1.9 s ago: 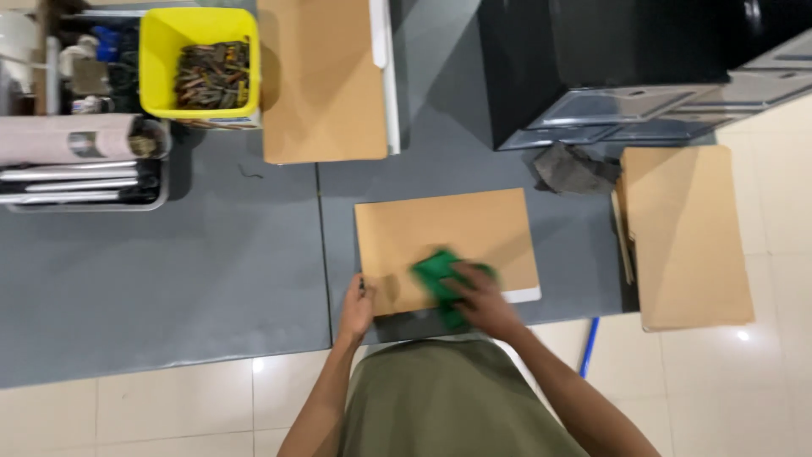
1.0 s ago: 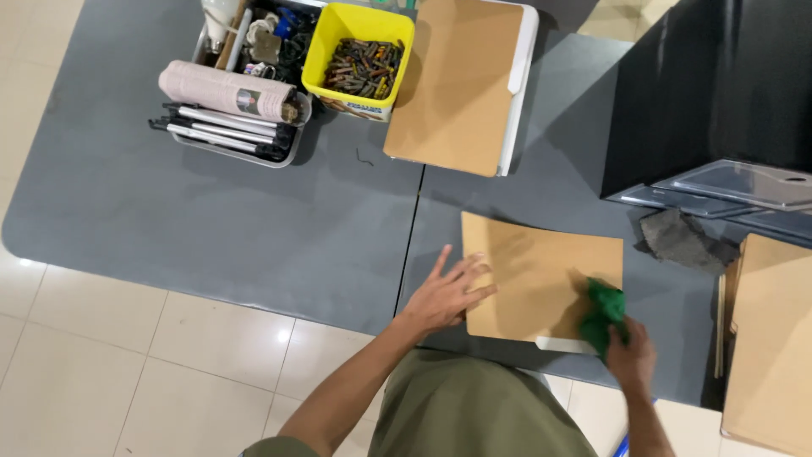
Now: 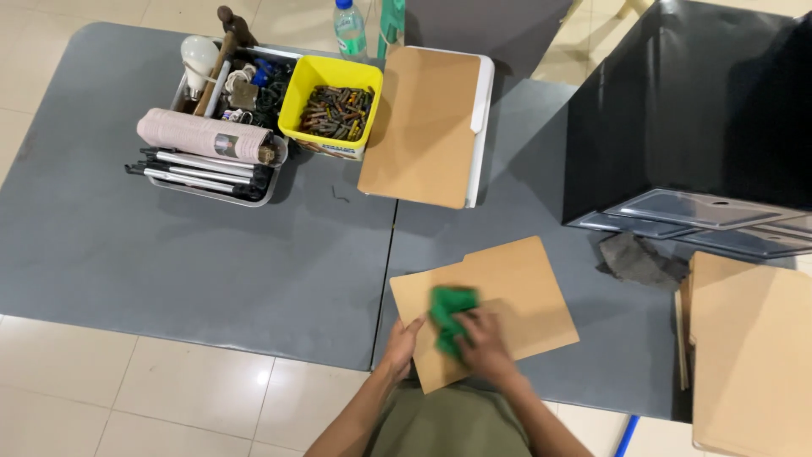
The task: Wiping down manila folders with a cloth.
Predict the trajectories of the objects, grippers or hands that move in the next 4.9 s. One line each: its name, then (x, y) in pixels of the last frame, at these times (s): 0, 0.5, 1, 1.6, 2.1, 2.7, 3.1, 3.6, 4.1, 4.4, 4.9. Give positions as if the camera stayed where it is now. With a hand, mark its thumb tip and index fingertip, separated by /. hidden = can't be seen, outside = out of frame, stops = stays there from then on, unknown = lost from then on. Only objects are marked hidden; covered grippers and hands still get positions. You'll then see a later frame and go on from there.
green cloth: (452, 315) (507, 327) (548, 332) (472, 335) (545, 357) (535, 361) (536, 357) (592, 398) outside outside (629, 454)
manila folder: (485, 311) (483, 318) (478, 320) (485, 307) (516, 137) (441, 130) stops
manila folder: (756, 355) (756, 355) (756, 355) (756, 355) (756, 355) (756, 355) (756, 355) (756, 355) outside outside outside
left hand: (421, 316)/(424, 310) (421, 318)/(427, 312) (431, 324)/(428, 314) (430, 324)/(435, 318) (420, 229)/(468, 181) (415, 215)/(444, 184) (421, 204)/(440, 175) (545, 302)/(552, 291) (695, 435)/(729, 400) (690, 413)/(715, 400) (710, 420)/(738, 409)
right hand: (458, 339)/(458, 315) (509, 339)/(514, 316) (550, 342)/(559, 323) (485, 352)/(478, 330) (552, 368)/(558, 350) (539, 371)/(546, 352) (543, 369)/(546, 349) (601, 411)/(606, 388) outside/(625, 455) (638, 455)/(630, 443) (637, 433)/(626, 417)

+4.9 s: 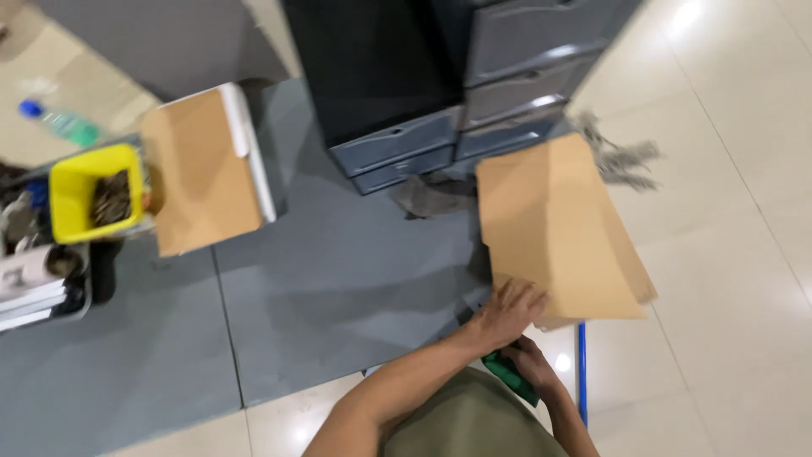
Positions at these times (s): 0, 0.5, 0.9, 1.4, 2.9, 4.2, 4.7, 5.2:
green cloth: (507, 373) (503, 330) (476, 301) (393, 294) (377, 283) (380, 255) (316, 290) (341, 268)
manila folder: (558, 231) (471, 230) (332, 286) (312, 297) (318, 292) (331, 291) (319, 297) (325, 297)
left hand: (529, 313)/(546, 292) (381, 294)/(391, 275) (285, 339)/(293, 334) (271, 339)/(266, 331) (285, 340)/(272, 333) (272, 335)/(278, 331) (270, 340)/(273, 342) (281, 343)/(276, 341)
right hand: (506, 351)/(500, 340) (505, 320)/(497, 311) (481, 295)/(483, 281) (408, 301)/(405, 281) (367, 311)/(369, 280) (366, 271)/(375, 245) (302, 310)/(311, 290) (325, 284)/(330, 252)

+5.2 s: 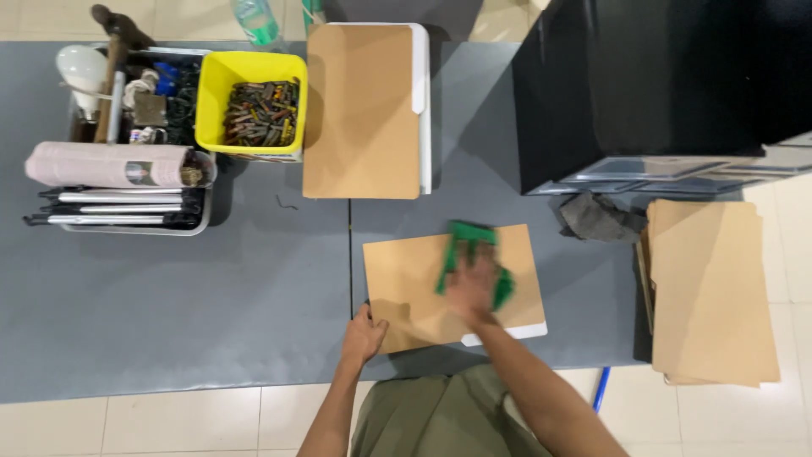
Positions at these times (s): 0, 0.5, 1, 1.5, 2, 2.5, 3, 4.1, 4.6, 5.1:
green cloth: (473, 261) (442, 289) (518, 274) (405, 303) (486, 281) (457, 281) (402, 290) (497, 319) (555, 316) (585, 330)
manila folder: (454, 288) (461, 288) (458, 294) (454, 308) (450, 318) (445, 310) (463, 296) (459, 315) (460, 315) (482, 336)
left hand: (385, 319)/(373, 314) (385, 318)/(374, 312) (385, 311)/(375, 319) (384, 322)/(382, 305) (382, 327)/(375, 306) (365, 313)/(371, 310) (375, 304)/(379, 291) (387, 321)/(388, 308) (384, 323)/(369, 301) (383, 363)/(398, 335)
right hand: (450, 273)/(464, 241) (432, 308)/(422, 281) (498, 283)/(506, 259) (399, 324)/(387, 293) (465, 289)/(479, 259) (448, 308)/(453, 282) (400, 316)/(386, 282) (503, 341)/(490, 316) (557, 302)/(548, 300) (570, 325)/(565, 306)

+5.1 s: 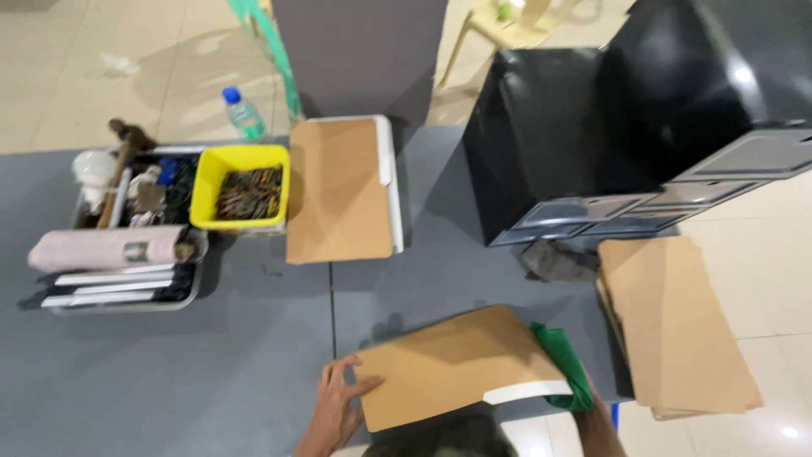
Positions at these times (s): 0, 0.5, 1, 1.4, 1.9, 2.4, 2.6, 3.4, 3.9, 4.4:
green cloth: (563, 366) (446, 347) (462, 327) (506, 358) (494, 352) (496, 359) (490, 368) (535, 390) (518, 388) (519, 387)
manila folder: (459, 368) (440, 350) (432, 348) (379, 208) (358, 182) (356, 180) (351, 188) (360, 183) stops
manila folder: (675, 325) (675, 325) (675, 325) (675, 325) (675, 325) (675, 325) (675, 325) (675, 325) (670, 316) (659, 322)
left hand: (366, 402)/(380, 373) (385, 372)/(386, 363) (377, 377)/(381, 361) (328, 294)/(332, 278) (357, 256)/(384, 227) (354, 258)/(357, 217) (342, 262)/(347, 221) (549, 326)/(547, 311) (644, 424)/(652, 375) (620, 396)/(633, 374)
right hand: (548, 361)/(542, 344) (444, 362)/(443, 343) (465, 342)/(463, 320) (511, 358)/(508, 335) (504, 366)/(500, 341) (503, 366)/(502, 342) (499, 373)/(495, 346) (545, 384)/(546, 367) (531, 404)/(532, 371) (532, 403)/(531, 366)

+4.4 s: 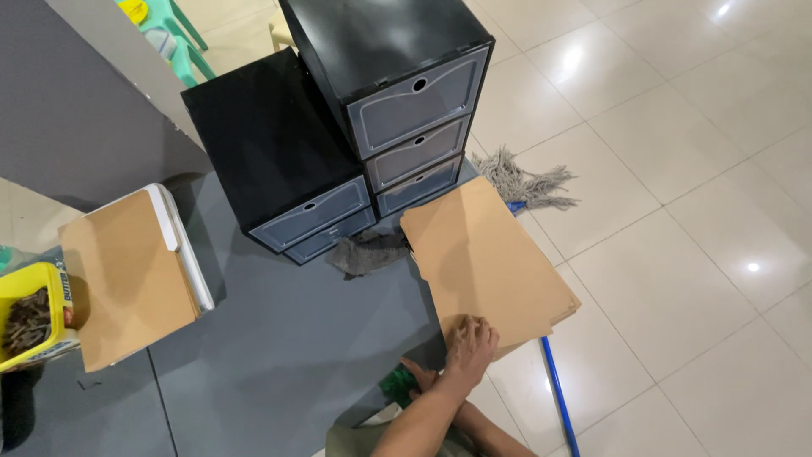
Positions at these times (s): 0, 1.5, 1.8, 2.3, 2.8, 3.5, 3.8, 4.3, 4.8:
green cloth: (398, 385) (407, 324) (372, 317) (303, 361) (350, 337) (249, 400) (308, 385) (295, 381) (358, 356)
manila folder: (486, 272) (286, 358) (283, 362) (267, 351) (266, 363) (263, 371) (267, 371) (277, 370) (260, 365)
left hand: (485, 357)/(490, 330) (250, 412)/(251, 404) (243, 408)/(244, 398) (237, 410)/(236, 400) (236, 414)/(239, 405) (244, 418)/(241, 405) (231, 418)/(240, 408) (246, 415)/(250, 400) (234, 412)/(234, 394)
right hand: (416, 395)/(406, 358) (411, 326)/(415, 310) (382, 323)/(382, 301) (293, 398)/(279, 366) (348, 358)/(332, 336) (253, 427)/(228, 410) (312, 411)/(289, 392) (302, 408)/(284, 386) (361, 341)/(360, 326)

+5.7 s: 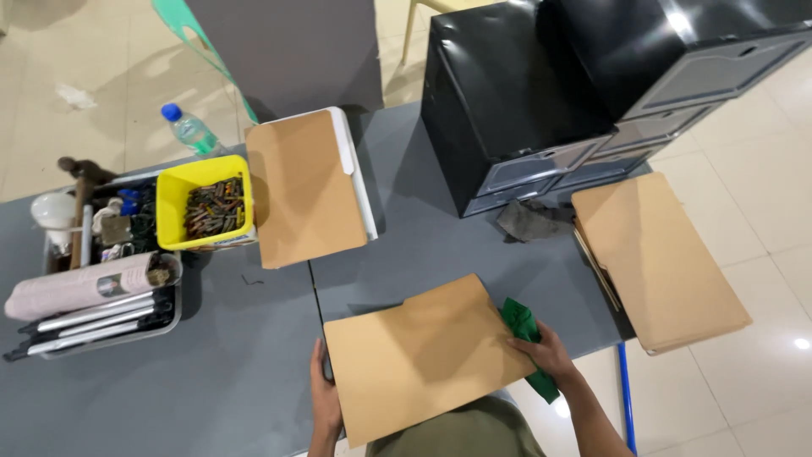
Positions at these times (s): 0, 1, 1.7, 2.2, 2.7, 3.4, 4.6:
green cloth: (527, 343) (439, 339) (406, 345) (437, 308) (411, 298) (403, 296) (439, 358)
manila folder: (424, 358) (422, 331) (425, 329) (423, 329) (427, 322) (423, 326) (426, 337)
left hand: (352, 366)/(325, 338) (361, 365)/(355, 353) (362, 363)/(355, 354) (361, 362)/(352, 350) (365, 356)/(348, 338) (352, 350)/(344, 339) (359, 366)/(359, 355)
right hand: (509, 340)/(511, 321) (431, 364)/(421, 340) (397, 374)/(383, 348) (425, 335)/(418, 306) (397, 316)/(394, 289) (402, 325)/(386, 298) (443, 360)/(435, 342)

